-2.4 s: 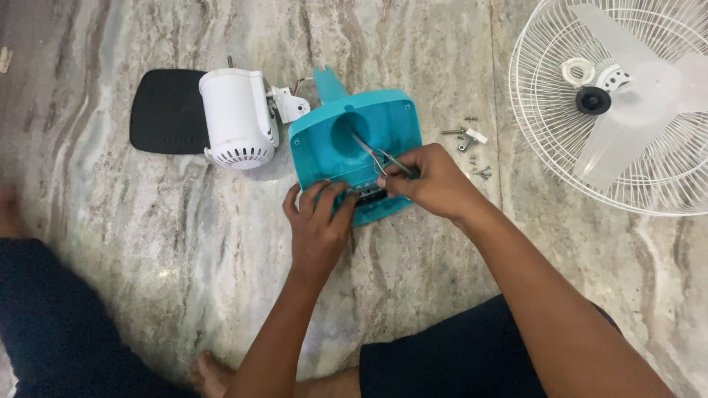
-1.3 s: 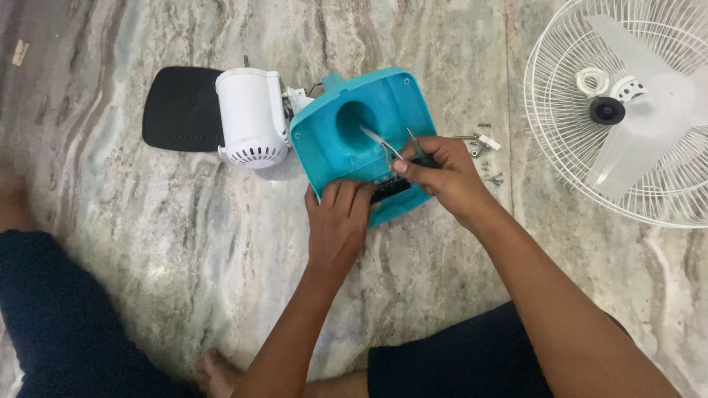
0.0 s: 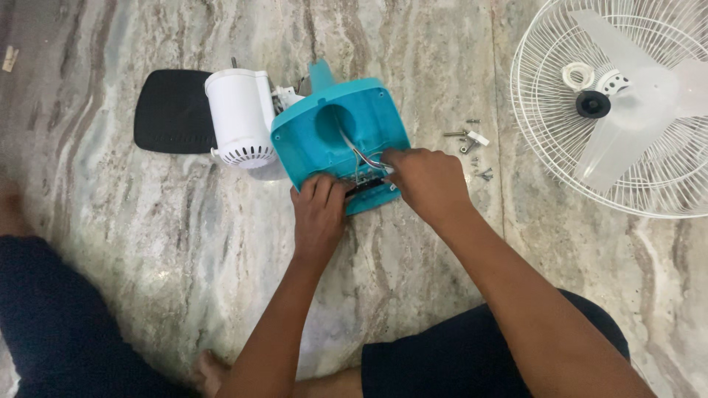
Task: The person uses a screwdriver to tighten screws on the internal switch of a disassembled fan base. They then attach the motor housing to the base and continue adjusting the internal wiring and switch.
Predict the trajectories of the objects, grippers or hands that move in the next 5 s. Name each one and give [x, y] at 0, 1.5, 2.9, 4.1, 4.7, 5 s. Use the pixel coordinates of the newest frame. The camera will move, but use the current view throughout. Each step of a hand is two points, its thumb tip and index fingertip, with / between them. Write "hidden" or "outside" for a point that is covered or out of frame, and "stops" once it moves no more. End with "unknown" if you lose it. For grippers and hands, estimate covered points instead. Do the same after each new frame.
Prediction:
teal plastic fan base: [341, 146] [322, 120] [354, 119] [349, 131] [354, 149] [354, 144]
green-handled screwdriver: [387, 167] [393, 121] [432, 132] [437, 132] [395, 160] [400, 158]
black switch block: [365, 187] [346, 171] [369, 171] [367, 177] stops
white cylindrical capacitor: hidden [371, 160] [402, 160] [393, 162] hidden hidden
white fan motor housing: [241, 118] [241, 118] [256, 139] [262, 137] stops
left hand: [343, 197]/[351, 182] [336, 184]/[342, 168] [356, 181]/[358, 161] [361, 187]/[378, 163] [356, 191]/[364, 175] [352, 187]/[361, 171]
right hand: [388, 180]/[389, 165] [383, 132]/[396, 136] [413, 139]/[423, 144] [407, 155]/[434, 155] [389, 164]/[392, 160] [394, 168]/[401, 167]

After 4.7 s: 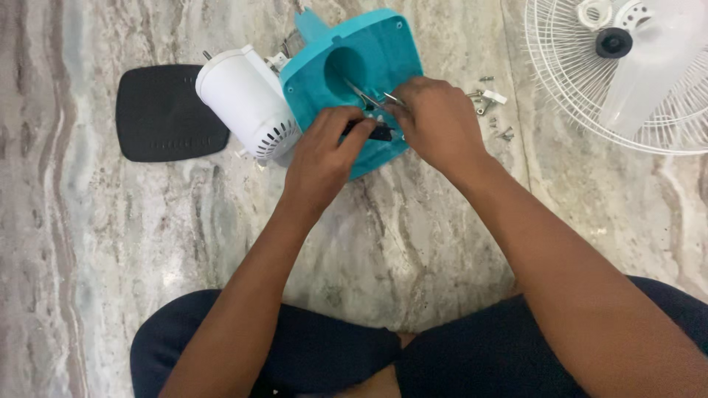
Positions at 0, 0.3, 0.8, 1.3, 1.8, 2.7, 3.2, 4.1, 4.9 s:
teal plastic fan base: [352, 95] [352, 89] [351, 101] [354, 87] [356, 77] [373, 71] [357, 81] stops
green-handled screwdriver: [398, 103] [403, 99] [407, 106] [422, 69] [410, 89] [449, 63] [421, 85] [413, 94] [419, 95]
black switch block: [374, 132] [375, 127] [375, 131] [377, 131] [385, 141] [385, 144] [384, 134] [376, 133] [385, 134]
white cylindrical capacitor: hidden hidden hidden [407, 113] [411, 110] [418, 104] hidden hidden hidden
left hand: [361, 142]/[369, 122] [356, 138]/[366, 117] [357, 146]/[361, 121] [365, 147]/[366, 119] [387, 155]/[376, 133] [384, 157]/[378, 133] [377, 147]/[376, 122] [375, 147]/[357, 104] [381, 149]/[360, 104]
right hand: [391, 108]/[394, 104] [398, 112]/[404, 110] [400, 122]/[399, 114] [394, 76]/[401, 73] [399, 92]/[397, 70] [416, 94]/[427, 78] [395, 106]/[399, 96] [389, 118]/[390, 116] [388, 111]/[386, 115]

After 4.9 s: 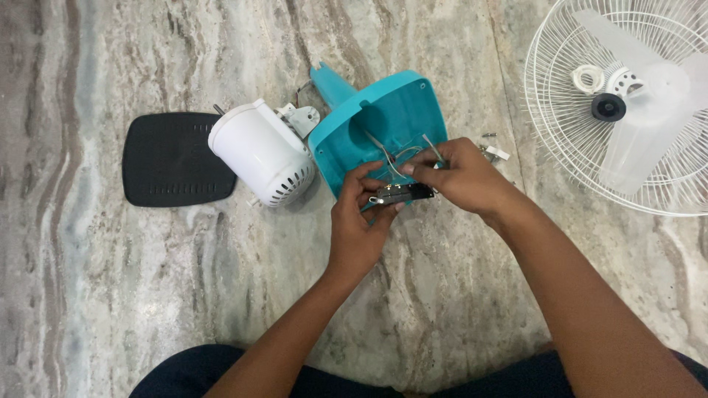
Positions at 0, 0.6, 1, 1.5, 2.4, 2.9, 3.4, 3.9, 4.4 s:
green-handled screwdriver: [438, 157] [418, 162] [409, 177] [417, 176] [418, 181] [416, 181] [421, 180] [422, 181] [427, 179]
right hand: [408, 171]/[405, 173] [420, 165]/[398, 156] [413, 176]/[395, 173] [410, 185]/[400, 177] [405, 188]/[404, 180] [410, 190]/[404, 180] [403, 188]/[401, 178] [402, 190]/[400, 180] [407, 189]/[398, 174]

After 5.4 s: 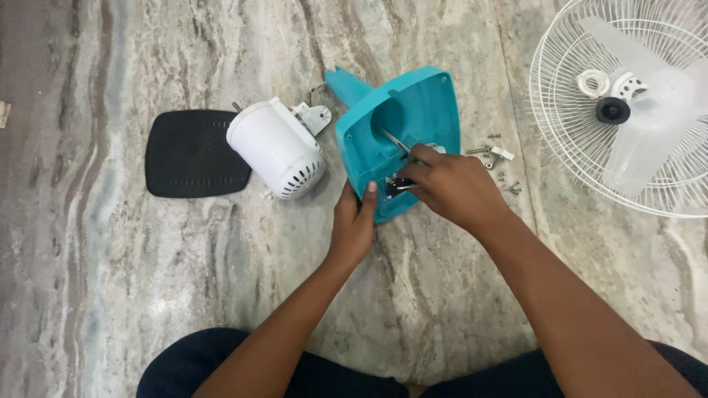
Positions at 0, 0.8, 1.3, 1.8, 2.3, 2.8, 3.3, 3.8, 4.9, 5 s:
teal plastic fan base: [398, 142] [382, 112] [371, 106] [374, 109] [375, 110] [379, 115] [417, 144] [391, 120] stops
green-handled screwdriver: [414, 187] [434, 168] [481, 146] [457, 150] [467, 140] [475, 136] [444, 152] [481, 160] stops
black switch block: [400, 185] [402, 163] [400, 154] [404, 157] [401, 159] [403, 163] [425, 194] [414, 170] stops
white cylindrical capacitor: [436, 150] [441, 141] [445, 133] [446, 140] [453, 137] [451, 130] [394, 106] [377, 108] stops
left hand: [373, 180]/[374, 172] [335, 153]/[354, 146] [373, 174]/[355, 145] [383, 189]/[353, 150] [380, 188]/[357, 150] [381, 190]/[357, 156] [411, 215]/[390, 167] [390, 196]/[367, 155] [376, 192]/[363, 158] [378, 192]/[364, 159]
right hand: [414, 193]/[404, 178] [410, 176]/[408, 150] [435, 163]/[440, 117] [425, 167]/[437, 134] [437, 168]/[436, 129] [458, 156]/[461, 126] [438, 144]/[421, 101] [455, 186]/[447, 152] [459, 169]/[453, 153] [459, 168]/[453, 153]

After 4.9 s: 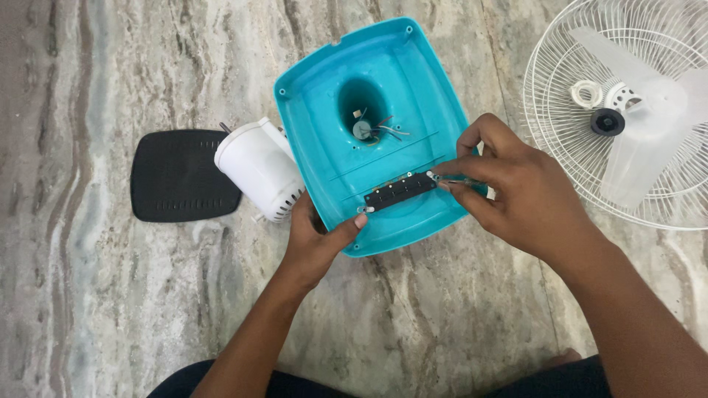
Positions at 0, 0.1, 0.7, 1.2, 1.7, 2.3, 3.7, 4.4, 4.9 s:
teal plastic fan base: [376, 137] [377, 137] [341, 122] [362, 131] [361, 134] [364, 135] [397, 137] [403, 140] [405, 144]
green-handled screwdriver: [465, 182] [465, 183] [543, 158] [514, 169] [507, 172] [494, 173] [397, 215] [411, 209] [403, 212]
black switch block: [399, 191] [400, 192] [362, 174] [382, 182] [380, 184] [383, 186] [404, 190] stops
white cylindrical capacitor: [362, 130] [361, 131] [341, 118] [354, 124] [352, 127] [354, 128] [367, 129] [372, 131] hidden
left hand: [362, 217]/[348, 180] [363, 217]/[350, 181] [329, 196]/[321, 172] [349, 206]/[332, 172] [349, 207]/[332, 172] [353, 210]/[336, 173] [373, 213]/[359, 177] [379, 215]/[365, 176] [381, 220]/[358, 171]
right hand: [445, 194]/[438, 177] [445, 193]/[438, 177] [529, 170]/[531, 161] [519, 194]/[515, 183] [511, 201]/[510, 187] [502, 195]/[509, 190] [388, 221]/[394, 206] [394, 223]/[397, 212] [394, 226]/[404, 215]

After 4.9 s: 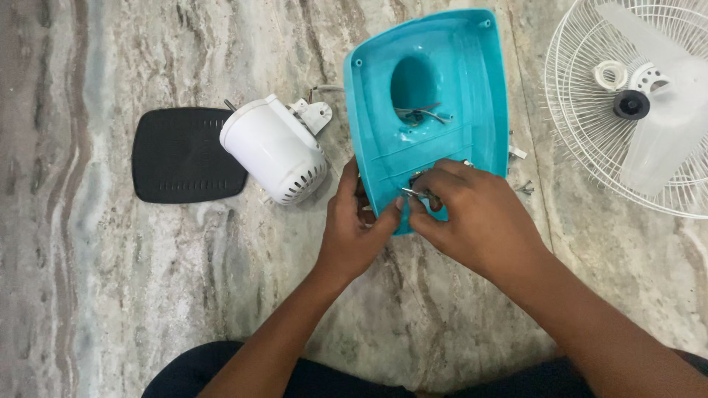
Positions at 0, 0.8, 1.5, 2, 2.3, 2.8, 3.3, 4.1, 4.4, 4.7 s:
teal plastic fan base: [427, 119] [424, 115] [423, 115] [424, 117] [424, 116] [408, 109] [411, 110] [412, 111] [418, 115] [412, 113]
green-handled screwdriver: [423, 195] [417, 203] [410, 205] [410, 204] [409, 206] [463, 198] [436, 197] [431, 194] [416, 189] [413, 189]
black switch block: [427, 176] [430, 170] [430, 169] [431, 169] [433, 167] [423, 161] [423, 162] [423, 164] [421, 165] [416, 165]
left hand: [398, 203]/[373, 148] [394, 200]/[362, 147] [393, 200]/[361, 146] [393, 201]/[361, 145] [392, 202]/[359, 144] [383, 193]/[346, 141] [381, 189]/[341, 136] [383, 191]/[345, 137] [383, 190]/[349, 138] [377, 189]/[345, 137]
right hand: [413, 209]/[424, 197] [412, 211]/[414, 193] [415, 208]/[409, 194] [419, 200]/[413, 191] [430, 197]/[415, 187] [455, 213]/[446, 187] [430, 210]/[427, 193] [430, 203]/[431, 192] [423, 206]/[429, 197] [416, 199]/[427, 195]

